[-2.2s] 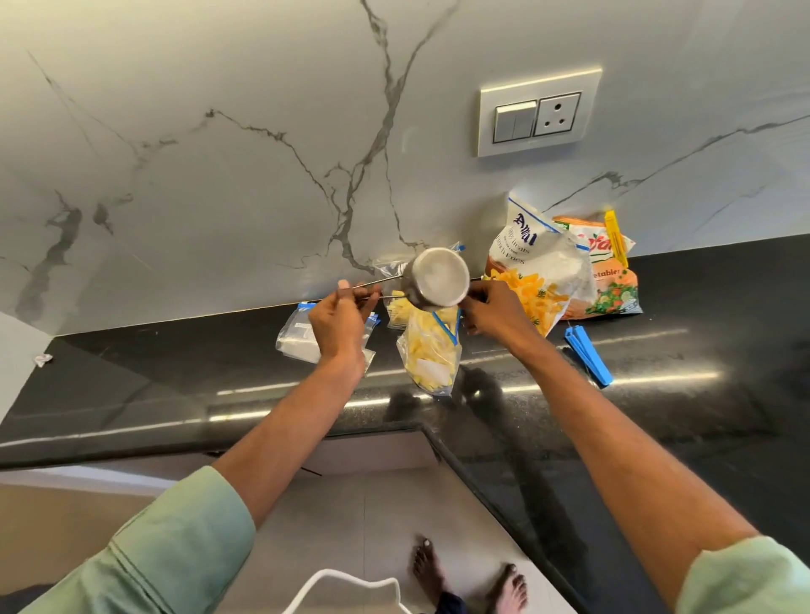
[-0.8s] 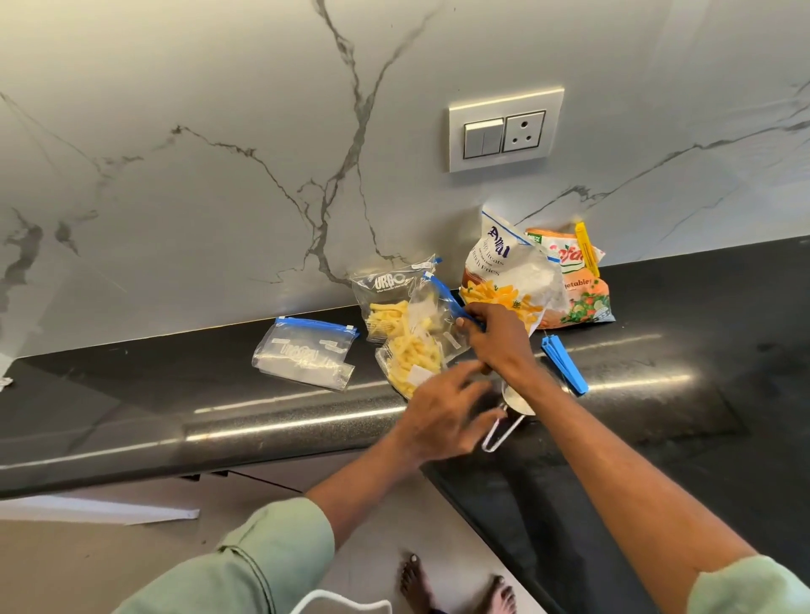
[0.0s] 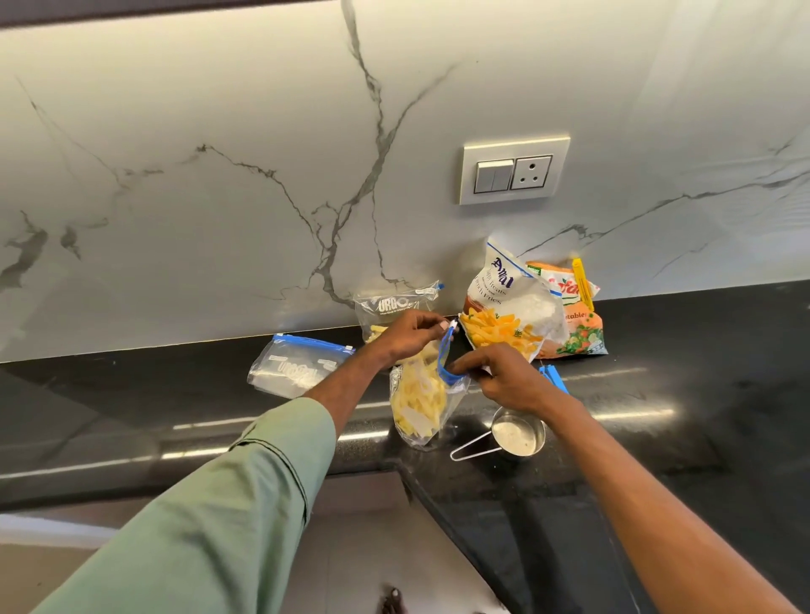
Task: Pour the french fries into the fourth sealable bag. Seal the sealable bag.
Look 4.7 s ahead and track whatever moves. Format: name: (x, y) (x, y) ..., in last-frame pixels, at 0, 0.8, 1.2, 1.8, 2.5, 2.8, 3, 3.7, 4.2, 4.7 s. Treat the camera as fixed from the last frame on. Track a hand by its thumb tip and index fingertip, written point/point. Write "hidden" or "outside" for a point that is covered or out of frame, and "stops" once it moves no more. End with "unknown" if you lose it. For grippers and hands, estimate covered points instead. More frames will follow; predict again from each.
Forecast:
blue-zip bag of french fries: (421, 390) (408, 385) (405, 380) (395, 354) (401, 339) (404, 344) (397, 344) (320, 358) stops
clear blue-zip sealable bag: (296, 366) (296, 366) (296, 366) (296, 366) (296, 366) (296, 366) (296, 366) (306, 372) (302, 346) (283, 325)
left hand: (443, 327)/(448, 326) (397, 318)/(397, 324) (392, 317)/(392, 316) (360, 310)/(355, 307) (356, 284)/(354, 281) (372, 298)/(355, 274) (404, 357)/(398, 311) (284, 364)/(253, 369) (264, 323)/(268, 327) (245, 293)/(255, 299)
right hand: (484, 379)/(454, 369) (404, 313)/(410, 327) (402, 316)/(400, 320) (451, 317)/(450, 324) (442, 269)/(443, 276) (421, 321)/(442, 293) (406, 345)/(425, 302) (400, 347)/(412, 321) (347, 384)/(353, 358) (333, 375)/(346, 351)

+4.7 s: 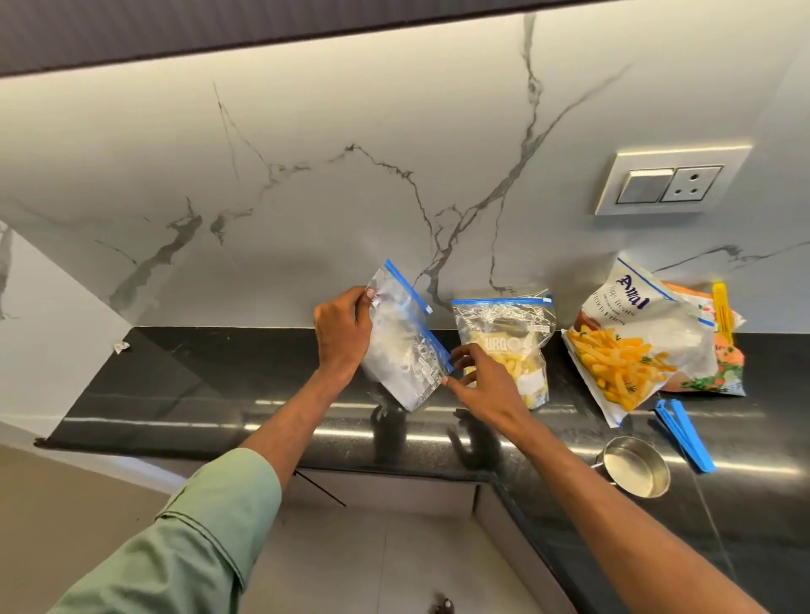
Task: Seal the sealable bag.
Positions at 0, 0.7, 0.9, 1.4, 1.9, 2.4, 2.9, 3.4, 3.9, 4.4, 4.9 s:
clear blue-zip sealable bag: (399, 323) (524, 348) (568, 362) (597, 407) (591, 419) (662, 378) (644, 434) (634, 430) (645, 433) (632, 409) (613, 427)
clear blue-zip sealable bag: (420, 371) (397, 371) stops
left hand: (367, 288)/(373, 294) (494, 345)/(491, 321) (535, 320)/(522, 292) (602, 339)/(593, 317) (620, 344)/(611, 339) (606, 366)/(598, 360) (602, 361)/(610, 369) (609, 366)/(609, 371) (605, 380)/(616, 387) (575, 359)/(574, 353) (586, 348)/(586, 357)
right hand: (440, 378)/(453, 356) (571, 313)/(558, 313) (578, 327)/(569, 320) (600, 352)/(600, 331) (639, 333)/(637, 339) (724, 299)/(715, 305) (680, 315)/(682, 313) (674, 333)/(680, 334) (667, 324)/(669, 321) (688, 331)/(718, 306) (599, 349)/(593, 350)

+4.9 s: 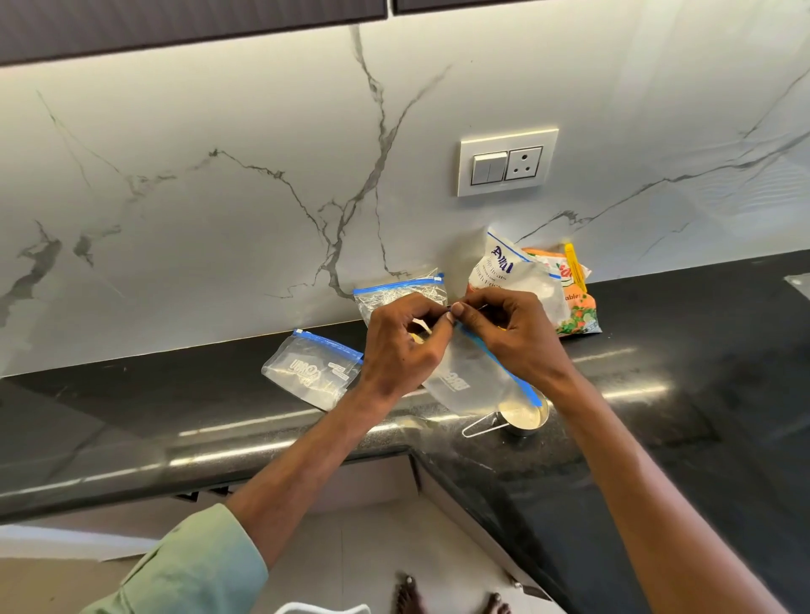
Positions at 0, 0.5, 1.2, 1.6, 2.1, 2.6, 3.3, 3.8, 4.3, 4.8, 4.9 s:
clear blue-zip sealable bag: (471, 371) (434, 338) (438, 322) (451, 320) (477, 313) (507, 320) (444, 376) (459, 406) stops
white Amul french fries packet: (515, 279) (515, 279) (515, 279) (515, 279) (515, 279) (515, 279) (524, 293) (521, 316) (603, 300) (613, 337) (608, 353)
left hand: (447, 310)/(449, 318) (381, 276)/(391, 277) (454, 329)/(459, 330) (463, 337)/(470, 333) (485, 357)/(484, 356) (452, 347)/(442, 357) (427, 319)/(421, 309) (508, 262)/(491, 287) (560, 261)/(550, 292) (546, 312)/(535, 306) (534, 330)/(525, 320)
right hand: (458, 310)/(454, 311) (497, 329)/(498, 326) (474, 360)/(474, 346) (480, 360)/(484, 353) (488, 369)/(484, 360) (485, 373)/(493, 380) (539, 310)/(573, 293) (511, 332)/(519, 323) (596, 336)/(556, 350) (594, 381)/(594, 364) (595, 392)/(608, 371)

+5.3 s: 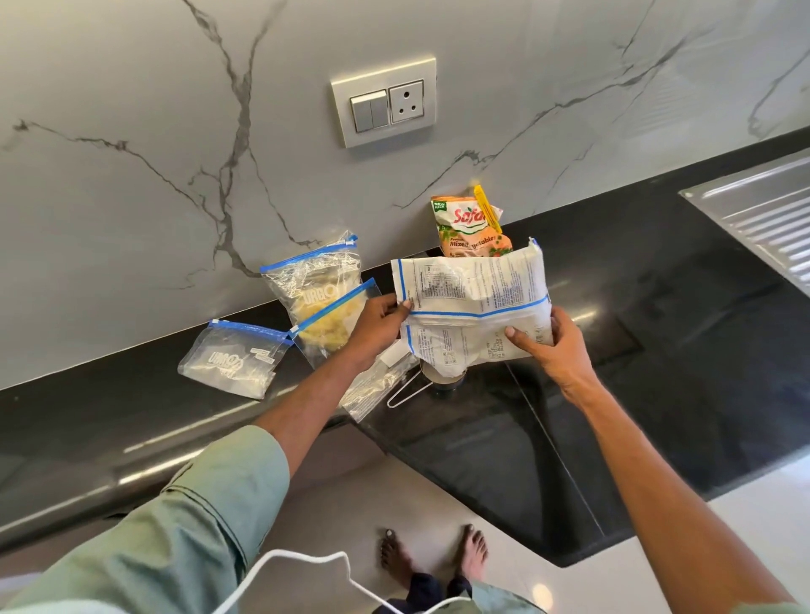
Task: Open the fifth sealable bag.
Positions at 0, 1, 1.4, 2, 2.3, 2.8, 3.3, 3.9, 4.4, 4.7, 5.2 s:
clear blue-zip sealable bag: (370, 375) (370, 375) (370, 375) (370, 375) (370, 375) (370, 375) (370, 375) (372, 367) (371, 362) (372, 355) (399, 378)
white Amul french fries packet: (472, 308) (454, 311) (460, 309) (479, 278) (487, 279) (500, 277) (449, 266) (403, 296) stops
left hand: (411, 304)/(416, 299) (389, 328)/(396, 327) (396, 330)/(403, 328) (409, 293)/(418, 295) (416, 270)/(424, 272) (419, 251)/(429, 254) (400, 243)/(410, 249) (385, 310)/(374, 301) (348, 310)/(350, 300) (366, 306)/(358, 287) (377, 329)/(377, 328)
right hand: (510, 336)/(530, 315) (515, 305)/(522, 299) (523, 287)/(530, 284) (548, 261)/(547, 272) (552, 288)/(540, 300) (556, 303)/(534, 317) (465, 400)/(476, 387) (450, 360)/(462, 338) (491, 397)/(499, 383) (427, 395)/(425, 411) (421, 370)/(417, 386)

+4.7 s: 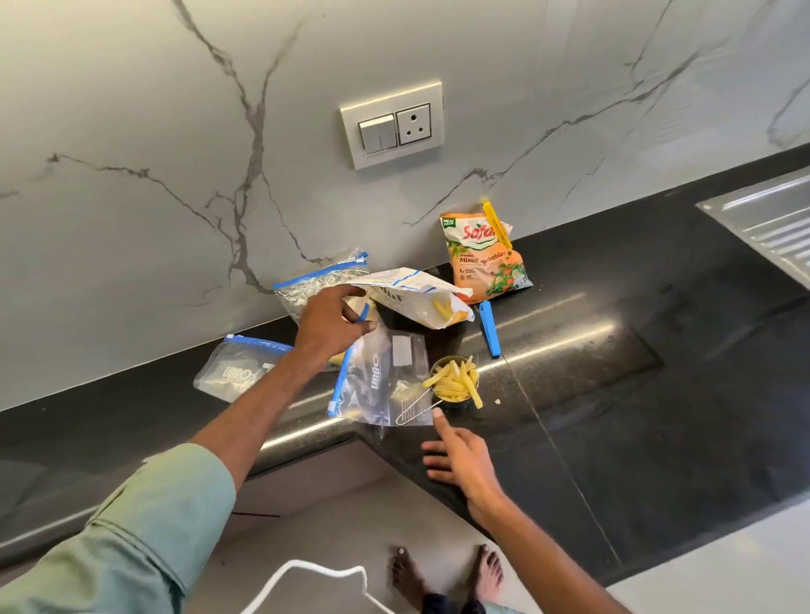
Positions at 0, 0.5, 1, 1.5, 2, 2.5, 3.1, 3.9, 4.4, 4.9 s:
steel measuring cup: (453, 381) (453, 381) (448, 379) (475, 409) (496, 362) (474, 322) (472, 305) (471, 281) (505, 281) (521, 278)
clear blue-zip sealable bag: (380, 373) (406, 398) (407, 413) (423, 428) (488, 421) (484, 398) (483, 385) (487, 376) (484, 389) (496, 376)
portion of french fries: (453, 379) (453, 379) (451, 372) (478, 398) (495, 346) (478, 312) (477, 299) (473, 277) (505, 276) (519, 274)
left hand: (375, 324)/(367, 305) (386, 347)/(386, 346) (407, 371)/(400, 360) (418, 361)/(417, 366) (466, 343)/(467, 344) (474, 330)/(472, 338) (467, 334)/(468, 324) (461, 309)/(450, 304) (431, 326)/(442, 317) (461, 325)/(462, 313)
right hand: (436, 413)/(434, 429) (430, 388)/(426, 404) (441, 408)/(429, 404) (496, 416)/(484, 429) (476, 367)/(491, 370) (478, 338)/(471, 349) (481, 324)/(478, 337) (462, 326)/(465, 322) (506, 317)/(500, 316) (516, 320)/(515, 310)

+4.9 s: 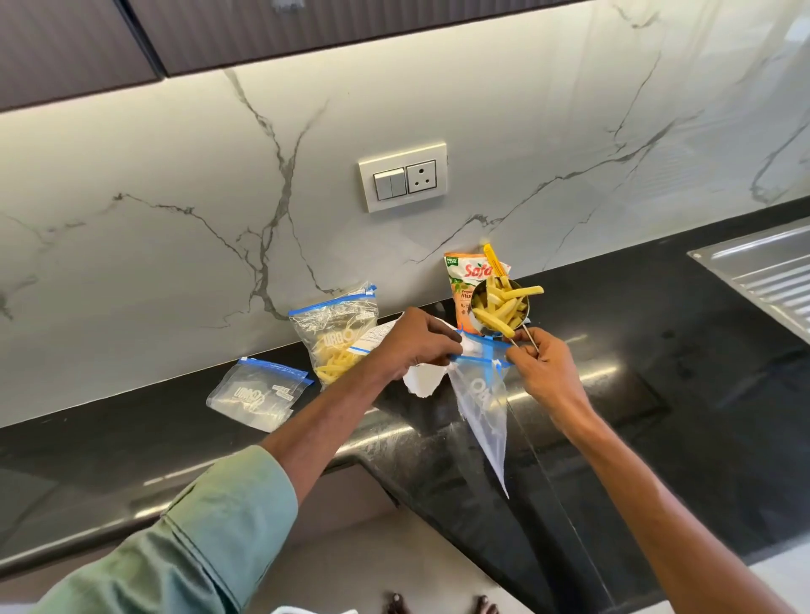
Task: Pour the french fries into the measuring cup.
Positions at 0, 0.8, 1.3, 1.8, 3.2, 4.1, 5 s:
steel measuring cup: (500, 308) (533, 325) (536, 340) (545, 336) (540, 328) (560, 316) (543, 325)
clear blue-zip sealable bag: (481, 395) (506, 399) (500, 395) (487, 389) (509, 392) (556, 394) (499, 398)
portion of french fries: (502, 306) (536, 322) (538, 337) (547, 330) (541, 324) (561, 311) (545, 321)
left hand: (456, 353)/(457, 342) (509, 366)/(511, 324) (514, 367)/(506, 323) (499, 356)/(498, 318) (521, 373)/(505, 324) (576, 372)/(548, 341) (524, 336)/(511, 316)
right hand: (506, 350)/(506, 341) (564, 331)/(550, 359) (575, 350)/(558, 371) (588, 350)/(565, 365) (580, 340)/(557, 358) (595, 344)/(567, 354) (585, 344)/(563, 357)

